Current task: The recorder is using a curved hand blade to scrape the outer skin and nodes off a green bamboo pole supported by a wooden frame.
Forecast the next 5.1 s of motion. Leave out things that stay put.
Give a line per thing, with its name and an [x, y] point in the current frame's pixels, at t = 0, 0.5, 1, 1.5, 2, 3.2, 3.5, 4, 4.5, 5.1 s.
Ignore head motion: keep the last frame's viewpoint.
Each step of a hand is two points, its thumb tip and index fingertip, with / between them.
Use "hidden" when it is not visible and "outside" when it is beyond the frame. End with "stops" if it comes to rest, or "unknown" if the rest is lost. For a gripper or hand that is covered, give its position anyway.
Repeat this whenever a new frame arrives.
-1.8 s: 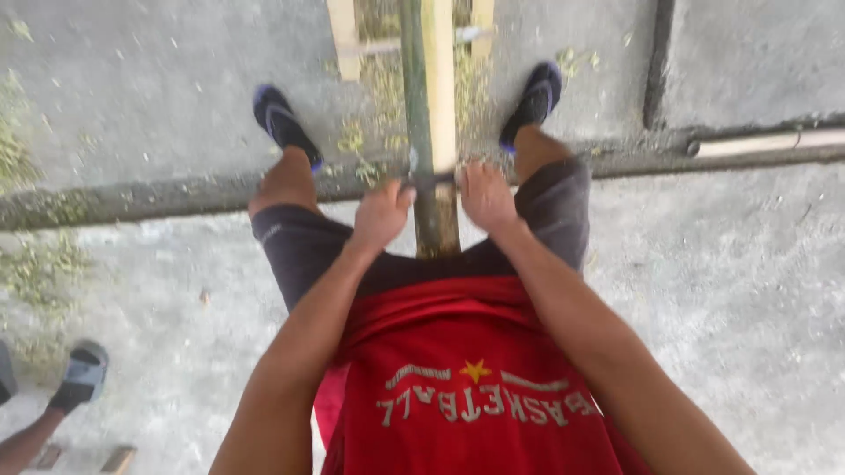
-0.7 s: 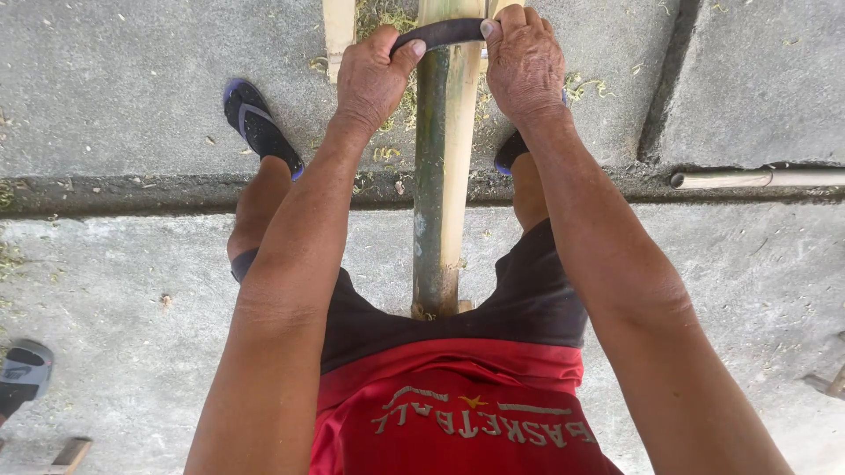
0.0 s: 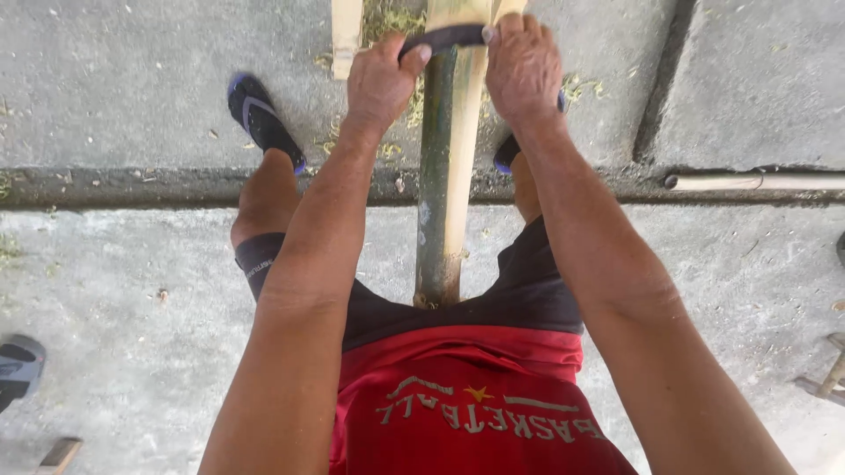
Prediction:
curved dark metal blade: [446, 36] [441, 95] [438, 179] [449, 51] [449, 77] [448, 58] [446, 75] [441, 92] [434, 116] [437, 110]
left hand: [425, 47]/[410, 59] [419, 105]/[407, 121] [419, 185]/[404, 190] [426, 59]/[413, 71] [425, 78]/[414, 94] [427, 72]/[410, 87] [423, 92]/[406, 104] [419, 105]/[404, 116] [403, 128]/[397, 140] [412, 122]/[400, 138]
right hand: [492, 26]/[505, 35] [480, 87]/[490, 98] [470, 178]/[482, 170] [485, 46]/[499, 43] [491, 72]/[501, 79] [490, 52]/[500, 62] [485, 73]/[496, 84] [481, 88]/[494, 91] [486, 111]/[490, 110] [483, 91]/[494, 98]

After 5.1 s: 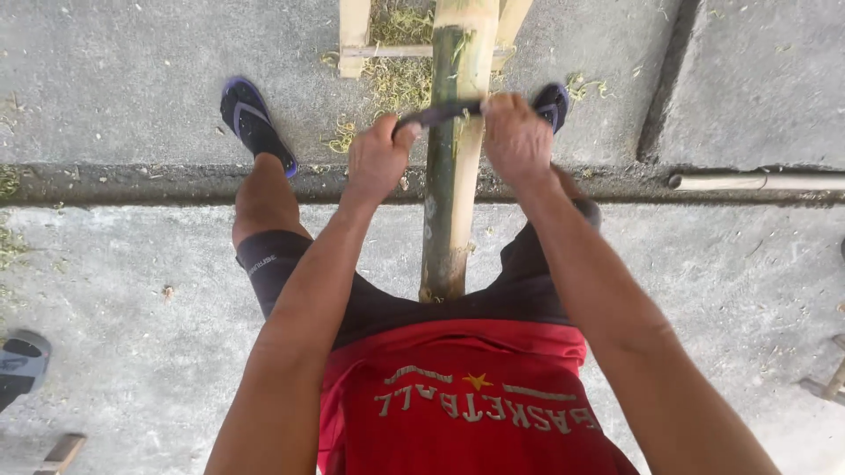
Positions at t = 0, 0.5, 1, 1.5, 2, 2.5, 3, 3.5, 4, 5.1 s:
curved dark metal blade: [440, 113] [437, 112] [429, 170] [426, 225] [427, 140] [430, 41] [426, 116] [428, 213] [449, 30] [456, 33]
left hand: [415, 126]/[403, 142] [414, 127]/[403, 139] [407, 183]/[392, 189] [407, 232]/[396, 219] [404, 153]/[395, 166] [407, 58]/[392, 68] [407, 127]/[391, 140] [403, 223]/[384, 229] [421, 46]/[402, 60] [431, 52]/[411, 63]
right hand: [485, 95]/[496, 102] [481, 105]/[490, 110] [470, 164]/[479, 165] [466, 225]/[474, 226] [470, 132]/[484, 135] [478, 30]/[494, 26] [471, 107]/[486, 115] [468, 215]/[476, 214] [499, 23]/[512, 31] [499, 28]/[508, 41]

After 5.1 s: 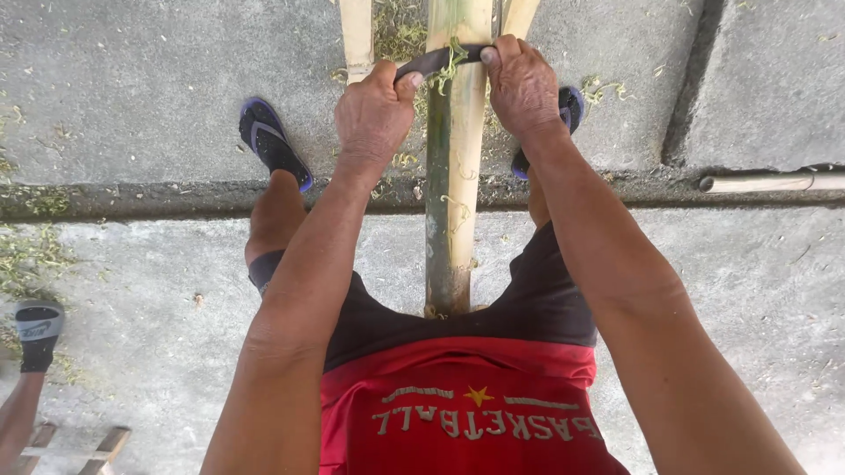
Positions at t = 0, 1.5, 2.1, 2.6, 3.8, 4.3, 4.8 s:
curved dark metal blade: [442, 57] [445, 62] [439, 113] [435, 72] [437, 91] [442, 123] [448, 132]
left hand: [416, 76]/[399, 87] [415, 83]/[405, 97] [414, 127]/[403, 143] [411, 88]/[404, 84] [411, 114]/[401, 132] [416, 132]/[403, 153] [422, 126]/[403, 139]
right hand: [485, 49]/[497, 60] [491, 50]/[505, 64] [486, 102]/[500, 121] [485, 62]/[503, 78] [485, 79]/[500, 89] [495, 123]/[507, 129] [493, 120]/[510, 123]

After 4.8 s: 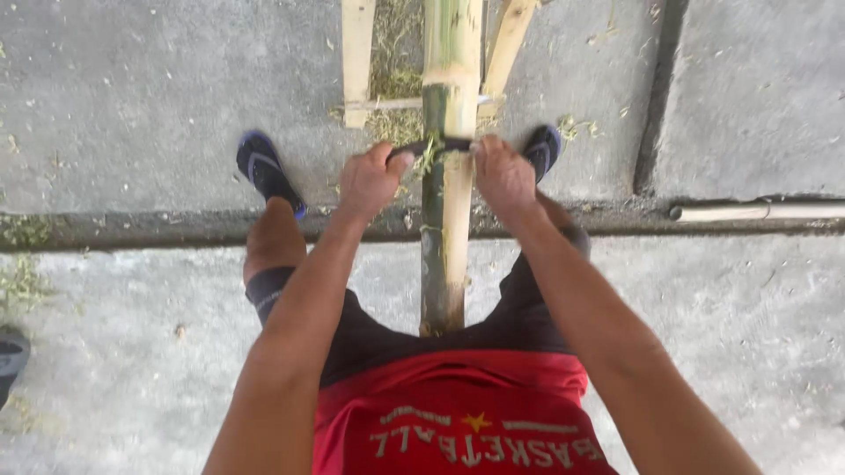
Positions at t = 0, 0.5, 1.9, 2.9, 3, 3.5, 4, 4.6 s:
curved dark metal blade: [434, 145] [454, 103] [435, 135] [436, 129] [439, 136] [441, 160] [447, 112] [437, 189]
left hand: [410, 139]/[391, 151] [428, 118]/[416, 134] [412, 157]/[405, 167] [409, 150]/[398, 160] [412, 147]/[400, 159] [412, 173]/[403, 181] [422, 136]/[406, 145] [409, 202]/[387, 213]
right hand: [477, 134]/[493, 137] [503, 111]/[510, 122] [486, 131]/[488, 117] [478, 119]/[487, 126] [488, 132]/[497, 131] [490, 148]/[497, 150] [487, 117]/[490, 122] [480, 194]/[486, 190]

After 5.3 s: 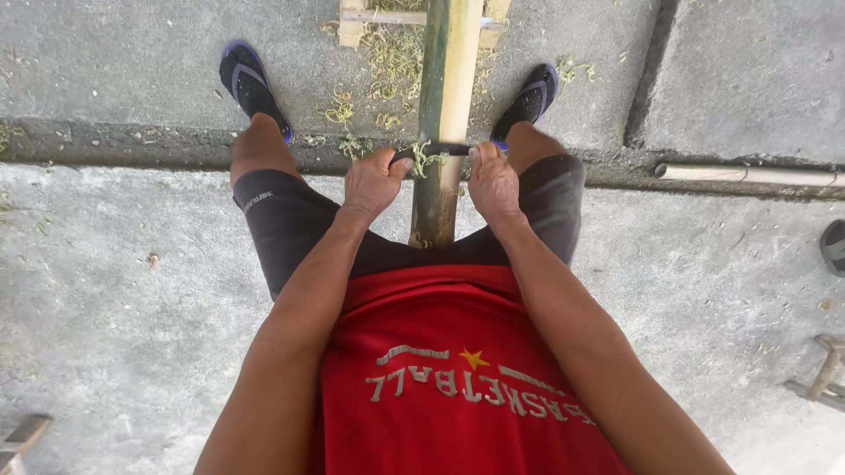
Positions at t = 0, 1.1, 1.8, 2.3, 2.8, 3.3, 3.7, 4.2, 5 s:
curved dark metal blade: [434, 149] [428, 174] [439, 146] [442, 126] [434, 141] [434, 168] [426, 169] [439, 103] [433, 165]
left hand: [410, 163]/[392, 168] [405, 187]/[390, 190] [418, 153]/[401, 165] [416, 152]/[401, 158] [410, 164]/[395, 167] [406, 164]/[389, 170] [402, 163]/[388, 167] [415, 111]/[400, 118] [408, 174]/[390, 178]
right hand: [472, 152]/[478, 156] [466, 179]/[472, 183] [481, 152]/[487, 155] [487, 144]/[492, 147] [474, 143]/[479, 143] [472, 157]/[479, 163] [464, 183]/[471, 183] [477, 110]/[485, 116] [472, 169]/[480, 176]

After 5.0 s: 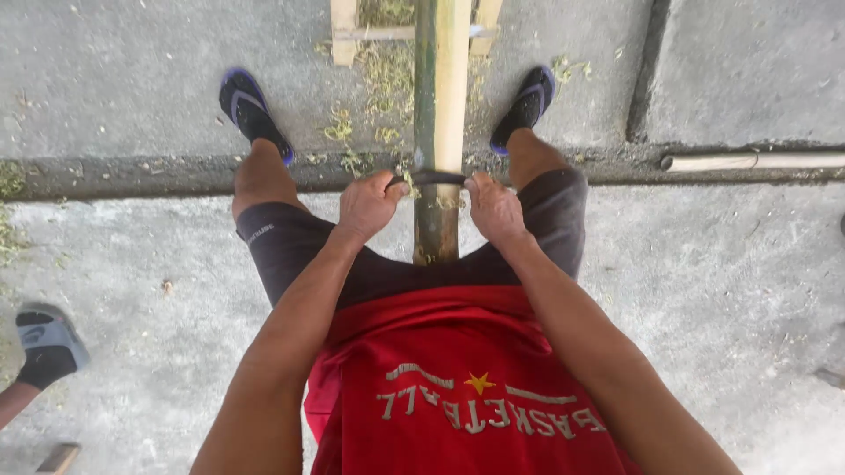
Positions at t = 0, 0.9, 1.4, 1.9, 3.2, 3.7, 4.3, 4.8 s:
curved dark metal blade: [432, 177] [429, 185] [412, 150] [376, 166] [352, 157] [349, 137] [372, 173] [451, 76]
left hand: [407, 186]/[390, 191] [401, 190]/[386, 193] [387, 177]/[387, 181] [369, 213]/[363, 206] [354, 206]/[357, 207] [355, 183]/[358, 190] [376, 177]/[371, 162] [402, 90]/[415, 82]
right hand: [471, 178]/[479, 184] [466, 182]/[472, 183] [475, 178]/[483, 164] [445, 197]/[459, 195] [441, 189]/[459, 193] [467, 164]/[477, 169] [470, 134]/[469, 143] [499, 21]/[507, 26]

